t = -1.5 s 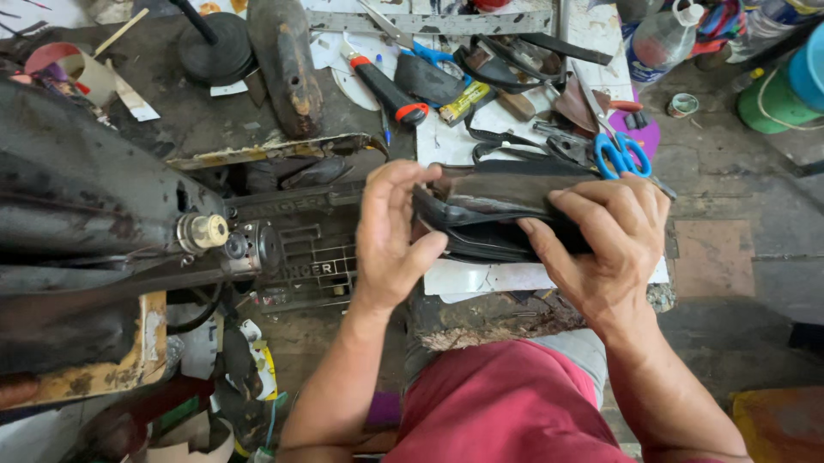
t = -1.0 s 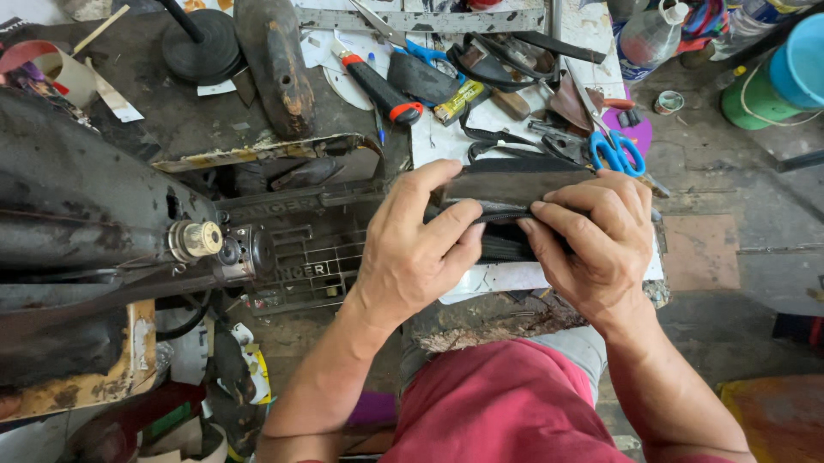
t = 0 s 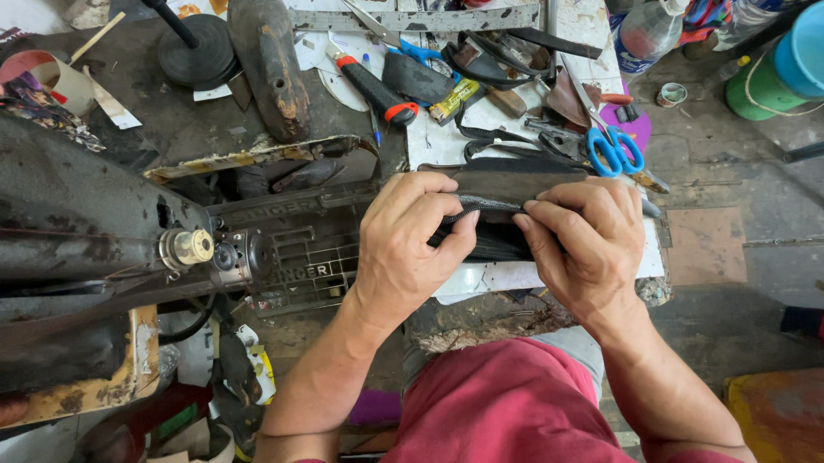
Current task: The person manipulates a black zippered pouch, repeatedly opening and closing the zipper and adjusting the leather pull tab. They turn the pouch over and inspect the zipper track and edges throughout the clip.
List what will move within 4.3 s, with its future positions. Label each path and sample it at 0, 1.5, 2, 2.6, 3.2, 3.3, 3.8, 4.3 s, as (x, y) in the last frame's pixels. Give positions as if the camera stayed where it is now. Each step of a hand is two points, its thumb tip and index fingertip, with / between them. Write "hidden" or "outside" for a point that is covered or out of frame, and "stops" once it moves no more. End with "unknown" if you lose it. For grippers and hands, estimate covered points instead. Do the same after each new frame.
left hand: (471, 206)/(457, 212) (481, 217)/(482, 199) (489, 213)/(487, 204) (487, 219)/(484, 224) (500, 225)/(492, 230) (496, 222)/(488, 226) (494, 223)/(488, 219) (494, 219)/(490, 211)
right hand: (520, 212)/(528, 210) (509, 223)/(514, 207) (507, 220)/(511, 208) (520, 225)/(525, 222) (522, 215)/(524, 207) (521, 217)/(522, 207) (524, 220)/(529, 208) (534, 222)/(544, 221)

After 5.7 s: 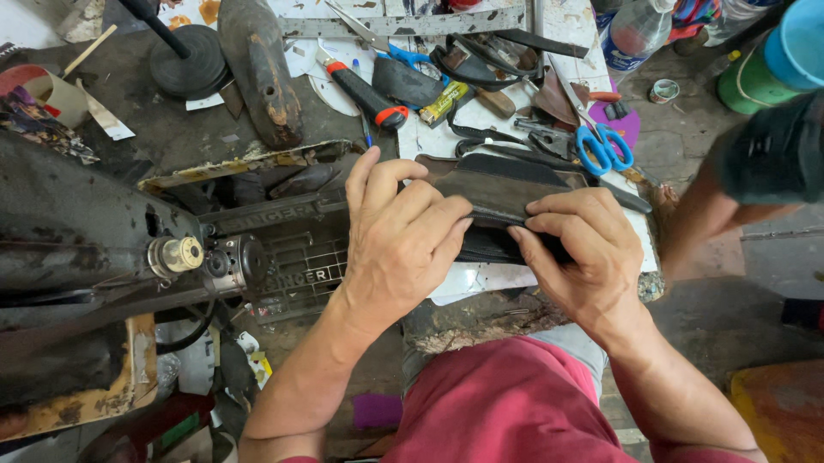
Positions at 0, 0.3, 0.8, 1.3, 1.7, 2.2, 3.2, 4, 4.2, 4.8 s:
black and brown leather zippered pouch: (505, 208) (507, 207) (496, 205) (501, 204) (522, 199) (506, 204) (455, 206) (465, 199) (482, 207) (510, 233)
left hand: (470, 213)/(466, 209) (468, 209)/(466, 192) (469, 205)/(468, 199) (481, 205)/(477, 205) (482, 188)/(488, 198) (480, 234)/(464, 178) (432, 223)/(413, 194) (437, 240)/(427, 184) (444, 235)/(442, 198) (443, 217)/(448, 206)
right hand: (518, 225)/(529, 223) (515, 227)/(526, 225) (497, 223)/(503, 202) (504, 219)/(513, 207) (538, 216)/(545, 206) (550, 220)/(555, 210) (455, 192)/(461, 182) (458, 187)/(467, 173) (481, 195)/(483, 180) (488, 212)/(491, 193)

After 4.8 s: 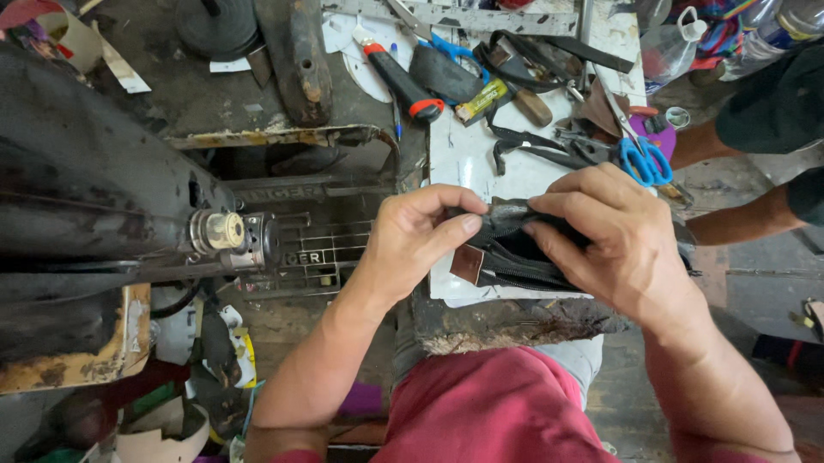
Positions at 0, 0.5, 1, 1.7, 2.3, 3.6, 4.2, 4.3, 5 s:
left hand: (478, 222)/(485, 211) (477, 227)/(488, 212) (481, 234)/(488, 228) (493, 242)/(494, 234) (493, 232)/(499, 241) (492, 250)/(503, 237) (489, 247)/(495, 245) (490, 243)/(500, 238) (481, 236)/(497, 230)
right hand: (527, 223)/(533, 204) (522, 218)/(530, 201) (524, 232)/(533, 217) (531, 237)/(536, 230) (518, 246)/(536, 242) (522, 248)/(528, 247) (517, 253)/(528, 251) (519, 252)/(528, 251) (524, 249)/(532, 247)

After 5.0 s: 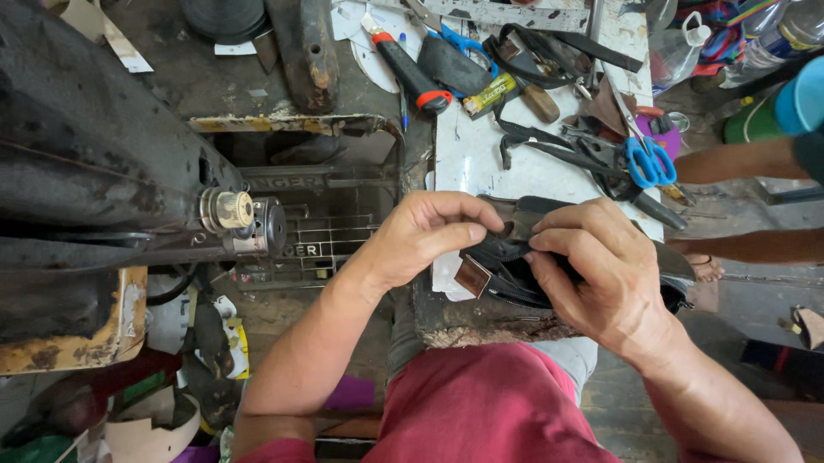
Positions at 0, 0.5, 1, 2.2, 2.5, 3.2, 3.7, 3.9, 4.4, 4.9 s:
black and brown leather zippered pouch: (551, 255) (550, 254) (548, 255) (562, 236) (573, 238) (571, 237) (553, 190) (549, 211) (647, 265) (696, 290)
left hand: (484, 232)/(501, 227) (501, 241)/(510, 232) (500, 242)/(509, 238) (520, 205)/(522, 189) (543, 215)/(541, 183) (542, 219)/(544, 192) (556, 249)/(558, 124) (570, 295)/(589, 171) (656, 327)/(688, 259) (718, 342)/(739, 272)
right hand: (528, 246)/(536, 245) (524, 244)/(535, 241) (524, 240)/(535, 228) (556, 226)/(569, 199) (590, 246)/(600, 211) (583, 237)/(596, 216) (597, 217)/(596, 187) (575, 236)/(609, 200) (729, 364)/(808, 334) (665, 394)/(738, 394)

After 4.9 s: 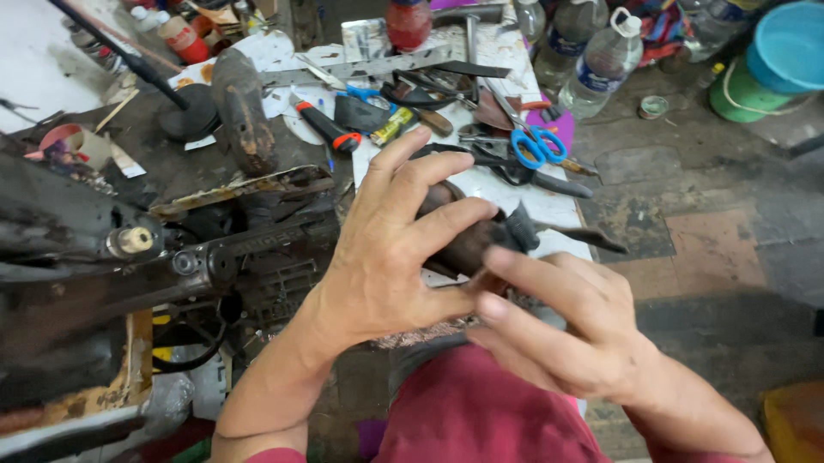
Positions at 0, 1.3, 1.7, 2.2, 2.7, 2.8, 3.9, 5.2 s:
black and brown leather zippered pouch: (463, 231) (461, 244) (464, 247) (459, 239) (450, 172) (451, 163) (422, 215) (424, 182)
left hand: (499, 271)/(486, 210) (482, 291)/(480, 223) (477, 287)/(485, 231) (467, 284)/(491, 233) (463, 210)/(463, 120) (410, 196)/(434, 145) (392, 188)/(422, 178) (390, 195)/(394, 195)
right hand: (477, 325)/(490, 302) (512, 293)/(539, 266) (521, 311)/(533, 303) (525, 305)/(516, 298) (493, 206)/(500, 190) (491, 187)/(497, 170) (477, 226)/(500, 206) (440, 200)/(448, 161)

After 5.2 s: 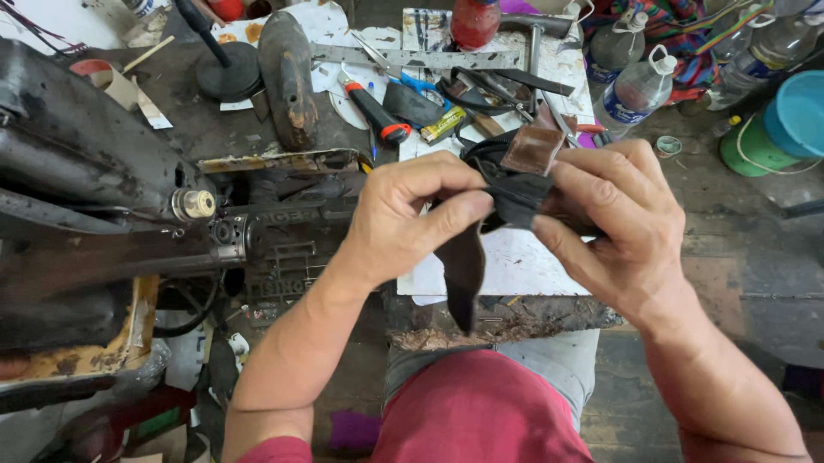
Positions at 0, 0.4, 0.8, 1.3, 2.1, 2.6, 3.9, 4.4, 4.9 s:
black and brown leather zippered pouch: (521, 193) (517, 194) (506, 179) (516, 175) (485, 181) (504, 183) (513, 171) (506, 172) (513, 172)
left hand: (487, 201)/(486, 201) (479, 211)/(481, 205) (478, 175)/(473, 184) (484, 183)/(485, 175) (468, 204)/(454, 196) (475, 206)/(468, 201) (479, 198)/(469, 188) (479, 196)/(465, 191) (486, 197)/(475, 187)
right hand: (532, 214)/(549, 174) (523, 212)/(528, 178) (517, 185)/(524, 170) (515, 170)/(547, 164) (472, 173)/(532, 172) (480, 170)/(558, 167) (499, 174)/(524, 187) (498, 176)/(522, 184) (502, 175)/(494, 186)

